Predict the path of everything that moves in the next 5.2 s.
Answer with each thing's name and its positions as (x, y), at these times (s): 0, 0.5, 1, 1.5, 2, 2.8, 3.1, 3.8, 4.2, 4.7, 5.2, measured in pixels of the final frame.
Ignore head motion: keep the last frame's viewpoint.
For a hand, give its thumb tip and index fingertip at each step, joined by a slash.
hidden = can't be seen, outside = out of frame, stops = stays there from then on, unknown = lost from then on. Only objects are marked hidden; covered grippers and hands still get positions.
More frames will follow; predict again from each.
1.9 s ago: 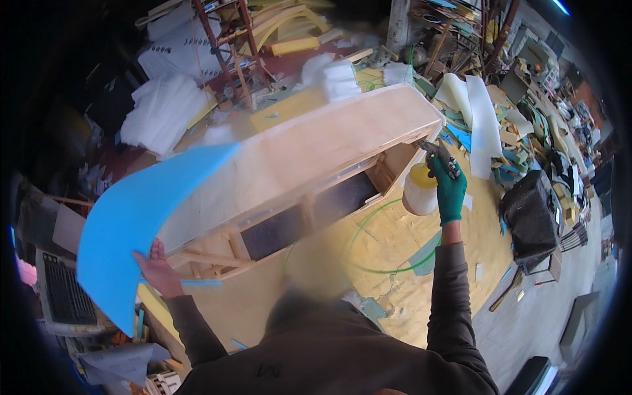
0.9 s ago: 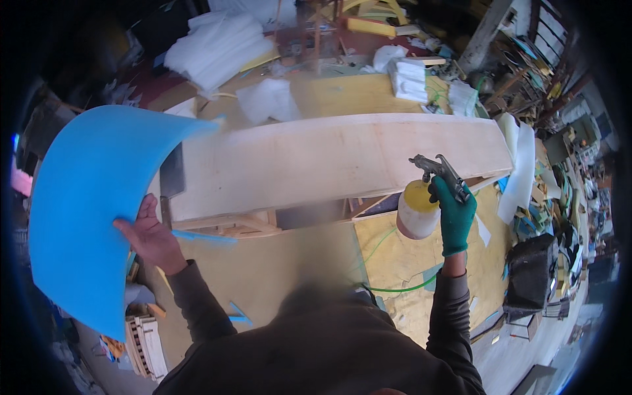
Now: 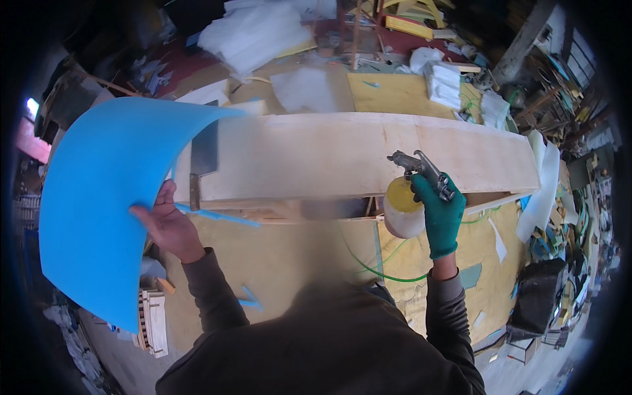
blue foam sheet: (99, 183) (114, 171) (129, 213) (135, 229) (148, 216) (140, 195) (113, 213) (73, 243) (64, 265) (55, 288) (51, 293)
glue spray gun with yellow-lidded canister: (408, 193) (480, 201) (518, 200) (536, 200) (546, 218) (527, 247) (501, 253) (404, 267) (351, 257) (238, 155) (225, 140)
left hand: (132, 215)/(144, 181) (155, 222)/(170, 184) (181, 271)/(188, 220) (197, 301)/(189, 242) (202, 294)/(196, 232) (170, 278)/(176, 228) (141, 281)/(144, 231) (103, 291)/(101, 251) (101, 303)/(96, 267) (92, 329)/(79, 293) (81, 351)/(59, 313)
right hand: (418, 178)/(419, 175) (496, 188)/(494, 184) (531, 189)/(529, 185) (549, 190)/(547, 188) (558, 209)/(558, 207) (542, 238)/(542, 234) (516, 246)/(520, 235) (418, 261)/(421, 249) (360, 253)/(364, 243) (232, 162)/(242, 143) (213, 162)/(232, 127)

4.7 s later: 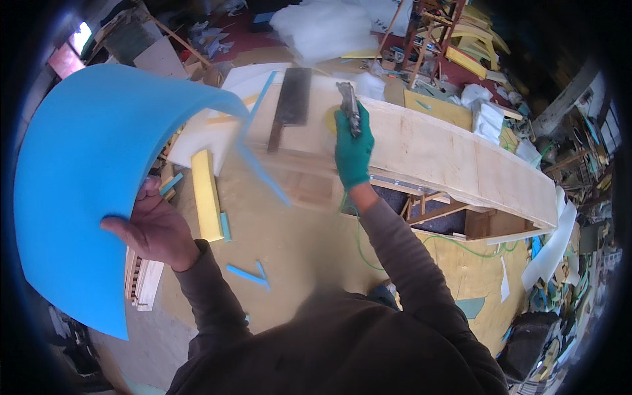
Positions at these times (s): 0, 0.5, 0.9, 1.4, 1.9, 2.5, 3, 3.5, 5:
blue foam sheet: (79, 163) (76, 157) (148, 29) (542, 118) (545, 192) (532, 181) (526, 175) (509, 187) (541, 195)
glue spray gun with yellow-lidded canister: (343, 114) (326, 99) (331, 110) stops
left hand: (107, 233)/(110, 183) (81, 250)/(69, 193) (61, 238)/(50, 182) (416, 158)/(421, 129) (491, 176)/(484, 159) (481, 166)/(473, 153) (481, 160)/(469, 150) (448, 182)/(437, 187) (533, 170)/(529, 169)
right hand: (339, 116)/(350, 104) (310, 114)/(335, 90) (398, 119)/(347, 113) (559, 214)/(552, 193) (546, 244)/(547, 237) (545, 222)/(542, 217) (546, 208)/(541, 204) (539, 248)/(536, 232) (545, 234)/(549, 223)

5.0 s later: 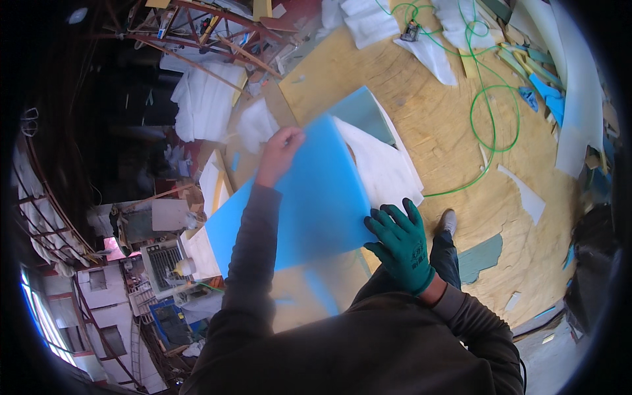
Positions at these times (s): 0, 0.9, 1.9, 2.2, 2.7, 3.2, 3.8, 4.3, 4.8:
blue foam sheet: (296, 202) (302, 205) (311, 211) (310, 214) (308, 214) (301, 202) (300, 207) (296, 209) (293, 209)
left hand: (302, 138)/(301, 138) (331, 120)/(333, 115) (357, 159)/(351, 158) (368, 193)/(359, 191) (370, 201)/(365, 199) (324, 117)/(322, 119) (325, 112)/(322, 117) (331, 114)/(329, 117) (332, 115)/(331, 114)
right hand: (370, 246)/(369, 220) (369, 244)/(369, 218) (372, 250)/(381, 219) (374, 249)/(388, 217) (371, 248)/(384, 217) (368, 248)/(370, 221) (386, 215)/(392, 181) (361, 131)/(356, 116) (344, 127)/(336, 117)

